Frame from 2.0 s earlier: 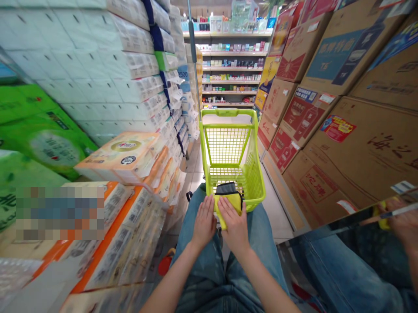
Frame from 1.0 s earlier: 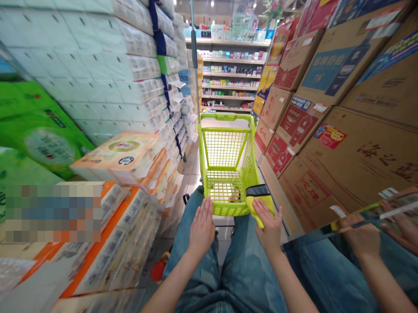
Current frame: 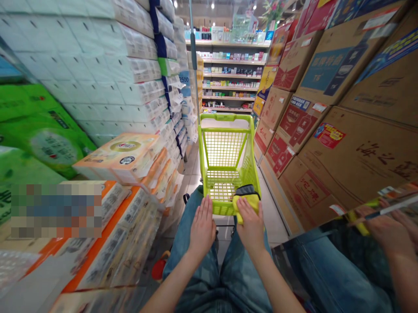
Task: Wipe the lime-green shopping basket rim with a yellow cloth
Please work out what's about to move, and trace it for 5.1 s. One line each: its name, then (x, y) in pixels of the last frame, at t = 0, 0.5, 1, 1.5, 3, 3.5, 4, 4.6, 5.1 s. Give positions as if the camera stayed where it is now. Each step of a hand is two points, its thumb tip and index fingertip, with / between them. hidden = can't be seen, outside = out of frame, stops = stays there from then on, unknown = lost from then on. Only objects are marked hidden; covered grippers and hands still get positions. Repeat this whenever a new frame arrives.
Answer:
yellow cloth with dark grey backing: (246, 200) (252, 198) (223, 201) (247, 201) (261, 198) (226, 199) (242, 200) (260, 197) (223, 200)
right hand: (243, 220)/(235, 199) (255, 220)/(244, 200) (218, 222)/(210, 200) (241, 221)/(237, 197) (262, 220)/(254, 198) (227, 221)/(215, 202) (236, 220)/(229, 199) (261, 219)/(251, 199) (219, 219)/(209, 200)

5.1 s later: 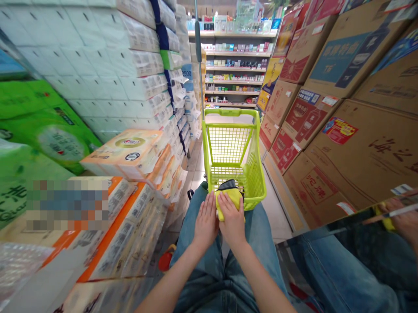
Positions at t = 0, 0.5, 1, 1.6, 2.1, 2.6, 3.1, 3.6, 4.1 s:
yellow cloth with dark grey backing: (229, 197) (263, 195) (242, 196) (231, 196) (264, 198) (240, 197) (249, 197) (254, 197) (262, 189)
right hand: (224, 215)/(215, 196) (259, 214)/(252, 194) (242, 217)/(232, 198) (223, 214)/(214, 196) (261, 216)/(254, 198) (240, 218)/(229, 200) (241, 215)/(234, 195) (253, 212)/(243, 197) (259, 202)/(252, 192)

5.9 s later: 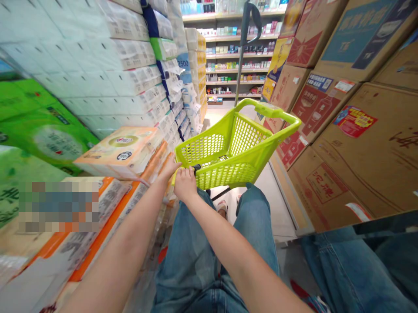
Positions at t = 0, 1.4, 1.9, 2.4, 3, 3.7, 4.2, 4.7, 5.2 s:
yellow cloth with dark grey backing: (183, 174) (196, 175) (220, 166) (241, 155) (222, 163) (217, 165) (199, 174) (241, 154) (225, 161)
lime-green wheeled shopping basket: (233, 152) (224, 151) stops
right hand: (177, 179)/(180, 168) (193, 189)/(186, 176) (214, 180)/(208, 164) (238, 169)/(228, 155) (224, 176)/(213, 163) (217, 179)/(207, 166) (196, 187)/(189, 173) (233, 168)/(227, 154) (225, 176)/(215, 161)

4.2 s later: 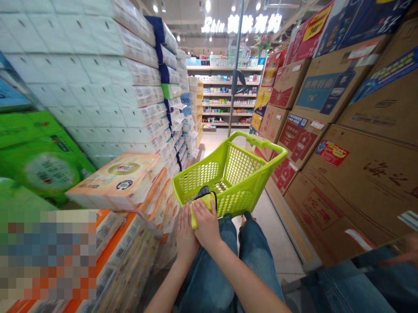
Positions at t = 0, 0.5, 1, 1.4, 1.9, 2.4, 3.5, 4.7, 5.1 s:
yellow cloth with dark grey backing: (203, 203) (242, 182) (228, 190) (218, 195) (241, 183) (206, 200) (202, 209) (238, 189) (199, 206)
left hand: (195, 224)/(192, 206) (196, 223)/(191, 205) (195, 223)/(191, 205) (196, 223)/(191, 206) (195, 223)/(191, 205) (195, 224)/(192, 205) (189, 232)/(186, 212) stops
right hand: (199, 218)/(192, 202) (236, 197)/(230, 182) (229, 204)/(218, 190) (213, 210)/(208, 194) (238, 198)/(230, 183) (206, 217)/(197, 202) (193, 226)/(189, 210) (233, 205)/(225, 189) (196, 225)/(187, 210)

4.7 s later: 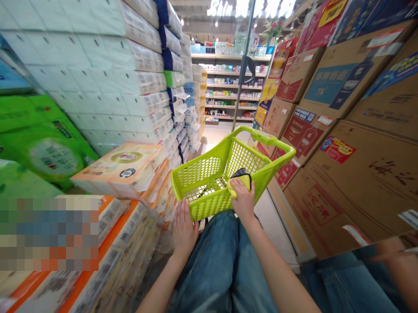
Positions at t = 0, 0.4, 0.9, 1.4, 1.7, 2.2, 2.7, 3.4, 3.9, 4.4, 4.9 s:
yellow cloth with dark grey backing: (240, 182) (201, 196) (218, 191) (240, 180) (205, 196) (239, 181) (216, 190) (218, 190) (199, 199) (236, 183) (225, 187)
right hand: (234, 196)/(227, 181) (197, 214)/(189, 200) (211, 206)/(206, 190) (235, 195)/(227, 180) (200, 211)/(194, 195) (234, 198)/(227, 182) (217, 207)/(207, 193) (219, 207)/(208, 192) (192, 216)/(185, 200) (229, 199)/(224, 182) (223, 203)/(214, 187)

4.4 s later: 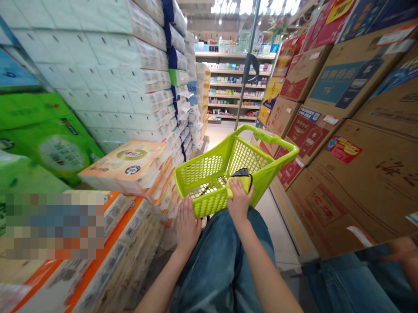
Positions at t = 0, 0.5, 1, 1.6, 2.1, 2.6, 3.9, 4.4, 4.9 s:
yellow cloth with dark grey backing: (240, 182) (229, 185) (203, 196) (203, 196) (224, 188) (238, 181) (233, 184) (205, 195) (215, 191)
right hand: (232, 197)/(227, 180) (227, 201)/(218, 185) (201, 216)/(192, 198) (198, 216)/(190, 198) (218, 206)/(212, 187) (233, 197)/(226, 181) (230, 201)/(223, 183) (203, 214)/(194, 197) (209, 210)/(202, 191)

